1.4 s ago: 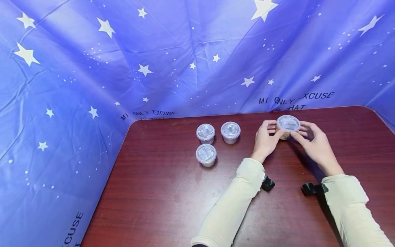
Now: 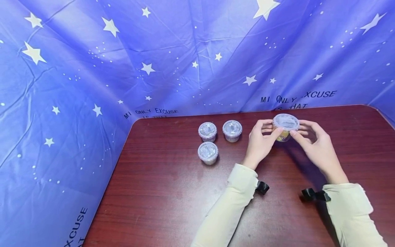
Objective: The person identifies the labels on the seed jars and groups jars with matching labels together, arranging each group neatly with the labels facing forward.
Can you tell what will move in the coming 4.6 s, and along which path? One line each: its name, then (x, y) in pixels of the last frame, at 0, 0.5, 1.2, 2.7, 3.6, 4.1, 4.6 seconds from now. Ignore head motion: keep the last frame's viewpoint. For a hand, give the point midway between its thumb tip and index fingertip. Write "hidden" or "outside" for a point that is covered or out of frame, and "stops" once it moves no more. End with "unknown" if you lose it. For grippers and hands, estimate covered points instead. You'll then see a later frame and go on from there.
clear seed jar with yellow label: (285, 127) (278, 130) (269, 135) (248, 144) (243, 145) (243, 147) (242, 150)
left hand: (281, 125) (275, 128) (265, 133) (243, 142) stops
right hand: (298, 127) (292, 130) (283, 135) (262, 142) (256, 145) (256, 146) (252, 147)

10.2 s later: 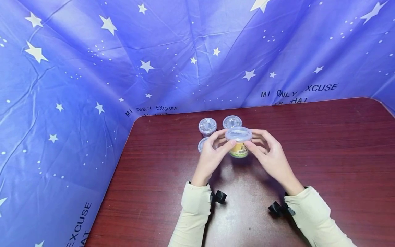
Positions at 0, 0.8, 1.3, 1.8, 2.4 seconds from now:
right hand: (250, 137) (249, 138) (249, 139) (248, 143) (246, 147)

